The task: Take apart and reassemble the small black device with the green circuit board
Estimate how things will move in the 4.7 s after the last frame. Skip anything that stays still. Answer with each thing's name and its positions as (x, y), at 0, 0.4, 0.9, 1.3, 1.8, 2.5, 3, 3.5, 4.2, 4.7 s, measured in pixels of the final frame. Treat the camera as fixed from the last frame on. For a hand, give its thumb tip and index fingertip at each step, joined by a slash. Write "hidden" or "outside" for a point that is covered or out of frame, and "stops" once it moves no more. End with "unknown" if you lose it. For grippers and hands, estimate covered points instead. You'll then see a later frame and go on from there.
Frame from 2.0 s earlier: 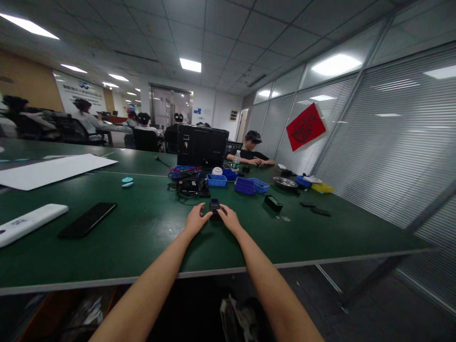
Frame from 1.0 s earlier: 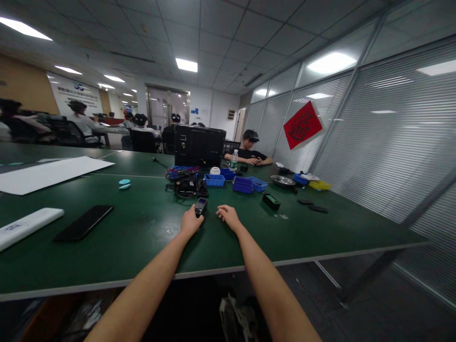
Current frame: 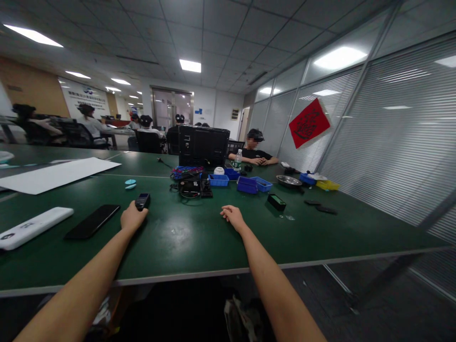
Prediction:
small black device casing: (142, 201) (139, 201) (139, 201) (141, 200) (142, 200) (188, 205) (214, 207) (228, 203) (247, 196) (221, 210)
left hand: (146, 209)/(138, 205) (144, 206)/(125, 201) (143, 206)/(131, 202) (145, 206)/(134, 202) (146, 206)/(136, 202) (191, 213)/(184, 205) (216, 217)/(212, 207) (213, 217)/(213, 208) (207, 215)/(208, 209) (214, 217)/(214, 207)
right hand: (224, 211)/(222, 209) (224, 211)/(222, 209) (224, 211)/(221, 209) (225, 211)/(222, 209) (225, 211)/(222, 209) (225, 211)/(222, 209) (224, 208)/(225, 204) (226, 208)/(232, 206) (243, 201)/(250, 200) (228, 205)/(226, 211)

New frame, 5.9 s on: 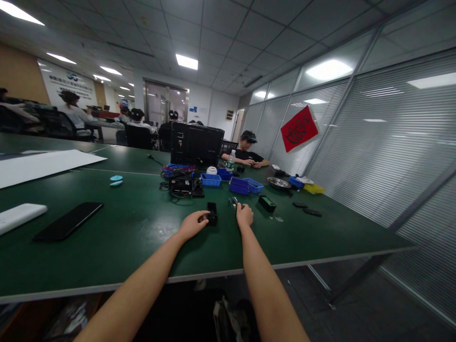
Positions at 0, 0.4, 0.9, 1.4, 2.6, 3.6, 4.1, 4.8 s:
small black device casing: (212, 213) (212, 213) (212, 214) (215, 213) (213, 222) (209, 216) (209, 216) (241, 204)
green circuit board: (234, 202) (238, 204) (234, 203) (237, 201) (216, 207) (211, 208) (210, 212) (241, 201)
left hand: (206, 221)/(209, 214) (206, 221)/(209, 213) (206, 221)/(209, 213) (211, 229)/(217, 220) (208, 228)/(207, 214) (203, 221)/(200, 208) stops
right hand: (239, 204)/(242, 205) (237, 208)/(243, 205) (238, 205)/(238, 208) (234, 204)/(243, 203) (220, 212)/(222, 207) (218, 212)/(217, 206) (215, 217)/(215, 207) (239, 205)/(244, 207)

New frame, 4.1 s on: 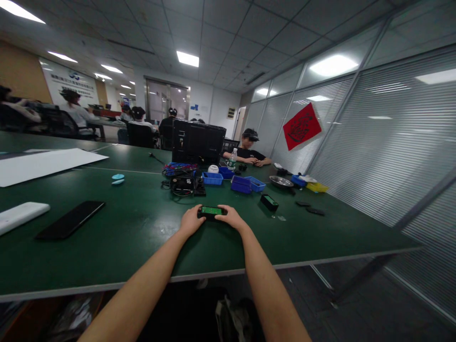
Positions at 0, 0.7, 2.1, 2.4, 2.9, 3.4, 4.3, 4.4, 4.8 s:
small black device casing: (211, 215) (243, 203) (230, 204) (230, 204) (220, 207) (205, 206) (151, 200) (135, 200) (121, 198)
green circuit board: (212, 211) (243, 200) hidden hidden hidden hidden hidden hidden hidden
left hand: (204, 218)/(202, 206) (204, 217)/(203, 208) (204, 217)/(203, 209) (203, 217)/(203, 210) (204, 217)/(203, 210) (208, 214)/(198, 201) (152, 208)/(144, 203) (138, 206)/(128, 203) (127, 202)/(107, 201)
right hand: (216, 216)/(217, 206) (241, 204)/(246, 206) (226, 210)/(234, 202) (230, 210)/(235, 204) (230, 203)/(229, 203) (214, 208)/(211, 210) (220, 206)/(218, 209) stops

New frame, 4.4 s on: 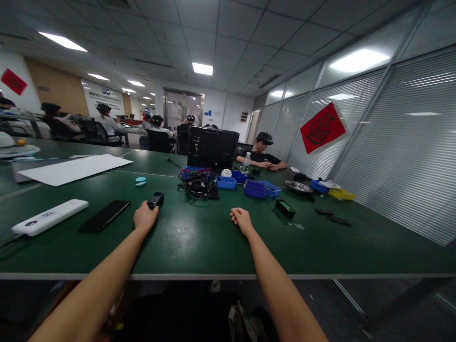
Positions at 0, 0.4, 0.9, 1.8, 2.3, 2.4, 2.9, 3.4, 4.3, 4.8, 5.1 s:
small black device casing: (155, 200) (144, 198) (153, 200) (225, 213) (242, 208) (244, 207) (251, 200) (224, 215) (221, 217) stops
left hand: (158, 206)/(150, 203) (149, 202)/(132, 201) (157, 206)/(146, 203) (224, 227)/(218, 210) (218, 220)/(216, 212) (217, 219)/(216, 212) (217, 219)/(216, 214) (221, 217)/(216, 208) stops
right hand: (233, 210)/(231, 212) (233, 210)/(231, 211) (233, 211)/(231, 211) (231, 209)/(230, 208) (241, 211)/(248, 209) (243, 211)/(251, 209) (249, 206)/(256, 204) (232, 209)/(230, 218) (236, 209)/(234, 210) (247, 212)/(251, 209) (252, 209)/(256, 209)

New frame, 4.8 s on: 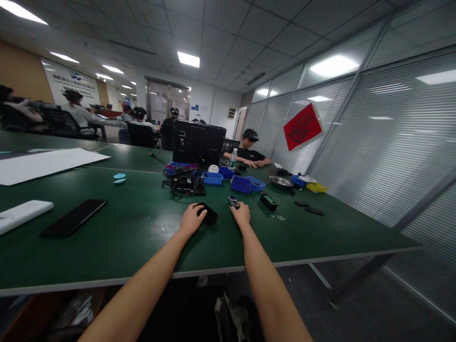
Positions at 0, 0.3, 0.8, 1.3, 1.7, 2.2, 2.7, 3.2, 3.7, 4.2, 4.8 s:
small black device casing: (207, 214) (207, 213) (207, 213) (207, 212) (212, 217) (211, 214) (211, 213) (211, 214) (216, 209) (233, 206) (232, 208)
green circuit board: (234, 201) (236, 202) (239, 201) (236, 201) (231, 203) (215, 203) (214, 206) (211, 210) (217, 207) (234, 204) (232, 205)
left hand: (205, 210)/(203, 207) (205, 211)/(203, 207) (205, 211)/(203, 207) (207, 213)/(202, 201) (211, 221)/(204, 203) (206, 219)/(203, 206) (207, 218)/(203, 206) (205, 218)/(202, 204) (202, 218)/(200, 207) stops
right hand: (233, 207)/(237, 204) (238, 204)/(242, 204) (238, 205)/(241, 203) (235, 204)/(243, 203) (235, 208)/(237, 203) (222, 209)/(221, 201) (221, 212)/(220, 204) (219, 214)/(218, 204) (219, 213)/(223, 206) (234, 206)/(240, 207) (232, 207)/(236, 204)

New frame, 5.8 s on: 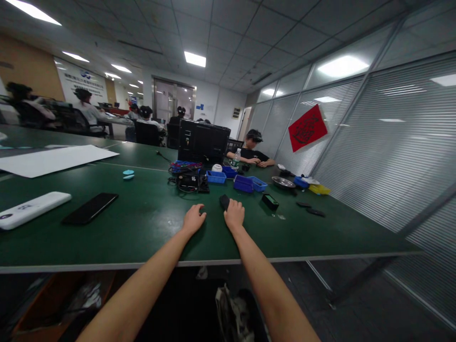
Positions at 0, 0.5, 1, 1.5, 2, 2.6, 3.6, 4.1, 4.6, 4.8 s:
small black device casing: (224, 202) (216, 206) (205, 204) (173, 201) (132, 193) (157, 196) (212, 206) (220, 201) (233, 201) (235, 197)
left hand: (204, 214)/(204, 206) (208, 212)/(204, 203) (202, 212)/(202, 203) (170, 208)/(168, 199) (138, 199)/(123, 196) (160, 203)/(149, 199) (214, 220)/(210, 206) (210, 217)/(210, 208) stops
right hand: (224, 210)/(228, 201) (220, 205)/(219, 203) (217, 206)/(215, 207) (220, 207)/(218, 206) (220, 207)/(218, 207) (219, 205)/(217, 206) (217, 202)/(218, 201) (219, 205)/(226, 202) (230, 204)/(236, 204) (233, 202)/(239, 201)

